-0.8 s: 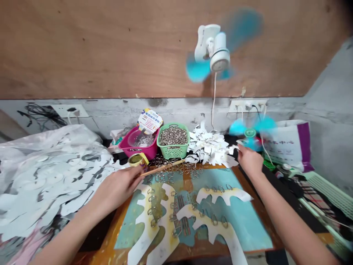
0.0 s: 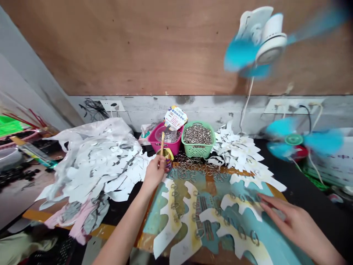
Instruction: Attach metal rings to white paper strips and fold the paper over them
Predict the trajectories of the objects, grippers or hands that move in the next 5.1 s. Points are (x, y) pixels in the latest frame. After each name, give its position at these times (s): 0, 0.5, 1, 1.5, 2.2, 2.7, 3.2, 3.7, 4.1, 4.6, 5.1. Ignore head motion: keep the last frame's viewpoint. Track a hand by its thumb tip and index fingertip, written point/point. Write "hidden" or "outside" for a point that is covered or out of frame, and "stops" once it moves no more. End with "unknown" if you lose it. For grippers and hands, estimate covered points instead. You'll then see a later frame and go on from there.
long notched white paper strip with metal rings: (234, 231) (234, 231) (237, 238) (251, 239) (242, 229) (255, 249) (258, 245) (256, 249) (257, 252) (259, 254) (262, 256)
wooden-handled glue brush: (162, 147) (165, 155) stops
left hand: (165, 160)/(166, 160) (188, 177)/(186, 167) outside (262, 251)/(252, 246) (258, 249)/(244, 236) (250, 237)/(260, 232) (254, 238)/(259, 246) (249, 237)/(257, 240) (254, 241)/(262, 249) stops
right hand: (264, 207)/(258, 198) (273, 238)/(265, 237) (269, 257)/(257, 228) outside/(272, 246) (257, 236)/(253, 235) (263, 241)/(258, 244) (276, 255)/(265, 242) (261, 242)/(259, 246) (273, 258)/(263, 254) (277, 255)/(264, 250) (276, 253)/(262, 246)

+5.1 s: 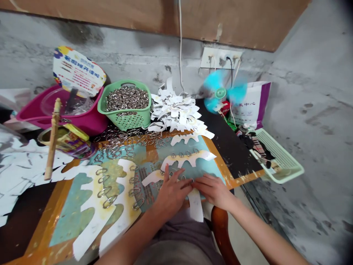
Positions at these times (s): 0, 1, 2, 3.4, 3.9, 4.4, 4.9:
left hand: (186, 187)/(192, 190) (185, 194)/(195, 190) (183, 189)/(188, 182) (192, 198)/(192, 187) (191, 191)/(189, 191) (187, 199)/(189, 192) (189, 189)/(185, 191)
right hand: (201, 187)/(192, 187) (203, 196)/(195, 185) (200, 200)/(191, 192) (199, 199)/(192, 190) (197, 189)/(194, 190) (198, 185)/(199, 187) (192, 189)/(197, 189)

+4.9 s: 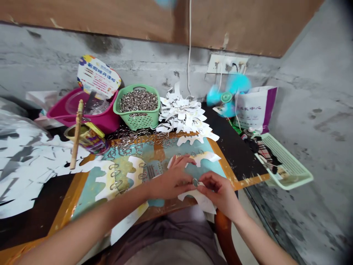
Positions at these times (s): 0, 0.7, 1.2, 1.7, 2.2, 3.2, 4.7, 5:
long notched white paper strip with metal rings: (196, 195) (189, 188) (184, 179) (178, 177) (173, 176) (173, 180) (184, 190) (184, 189)
left hand: (194, 186)/(190, 188) (191, 184)/(186, 191) (176, 179)/(181, 188) (178, 176)/(168, 188) (172, 176)/(167, 176) (176, 191)/(171, 184) (181, 186)/(181, 190) (181, 185)/(183, 188)
right hand: (197, 186)/(201, 187) (191, 187)/(194, 191) (193, 177)/(192, 182) (183, 173)/(179, 169) (178, 170)/(180, 165) (178, 176)/(178, 178) (189, 184)/(185, 188) (193, 188)/(187, 190)

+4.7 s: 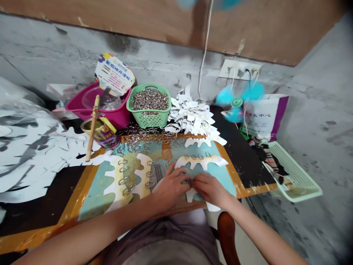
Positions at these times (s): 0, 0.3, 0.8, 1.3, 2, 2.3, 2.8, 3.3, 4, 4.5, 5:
left hand: (187, 188)/(187, 191) (188, 187)/(189, 189) (187, 188)/(192, 189) (188, 184)/(189, 182) (187, 190)/(191, 186) (191, 185)/(187, 187) (184, 186)/(191, 185) (183, 188)/(186, 192) (184, 186)/(188, 186) (186, 186)/(184, 191) (183, 201)/(188, 194)
right hand: (196, 186)/(192, 190) (199, 190)/(193, 192) (203, 196)/(191, 186) (199, 195)/(191, 181) (201, 201)/(189, 192) (199, 200)/(189, 191) (199, 202)/(188, 192) (195, 196)/(187, 188) (198, 194)/(191, 188) (192, 191)/(192, 191) (195, 202)/(192, 198)

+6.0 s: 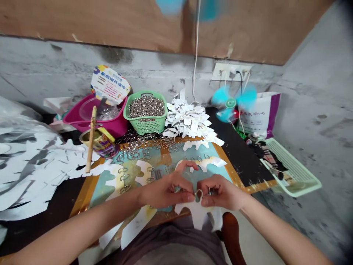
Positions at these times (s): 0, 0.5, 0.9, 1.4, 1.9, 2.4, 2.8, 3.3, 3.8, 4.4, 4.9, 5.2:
long notched white paper strip with metal rings: (197, 208) (196, 187) (188, 187) (187, 187) (188, 189) (189, 187) (188, 188) (189, 190) (198, 203) (191, 202) (188, 210) (186, 197)
left hand: (193, 198)/(189, 206) (176, 186)/(176, 200) (183, 181)/(179, 184) (187, 183)/(181, 186) (190, 186)/(177, 173) (191, 183)/(177, 174) (189, 185)/(176, 174) (191, 187)/(177, 175) (198, 201)/(191, 192) (188, 202)/(184, 209) (192, 211)/(187, 216) (180, 191)/(178, 195)
right hand: (201, 205)/(209, 205) (204, 186)/(208, 190) (226, 180)/(214, 176) (240, 200)/(241, 197) (229, 192)/(241, 191) (233, 190)/(241, 190) (241, 197)/(244, 194) (277, 197)/(277, 197) (200, 189)/(203, 204) (198, 198)/(202, 208) (196, 199)/(195, 211) (197, 199)/(195, 203)

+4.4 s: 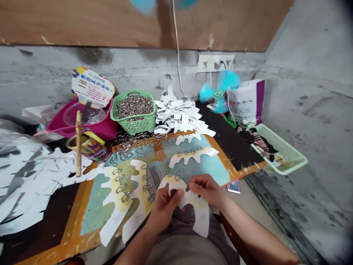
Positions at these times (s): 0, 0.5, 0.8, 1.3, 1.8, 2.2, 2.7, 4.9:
long notched white paper strip with metal rings: (185, 191) (183, 199) (180, 187) (178, 183) (176, 184) (177, 184) (177, 184) (180, 190)
left hand: (182, 191)/(180, 199) (186, 199)/(183, 205) (173, 182)/(173, 187) (175, 180)/(173, 185) (172, 181)/(171, 186) (176, 181)/(172, 184) (175, 182)/(173, 184) (178, 187)/(180, 183)
right hand: (189, 186)/(196, 195) (188, 187)/(189, 199) (190, 187)/(189, 191) (185, 178)/(182, 178) (181, 181)/(180, 180) stops

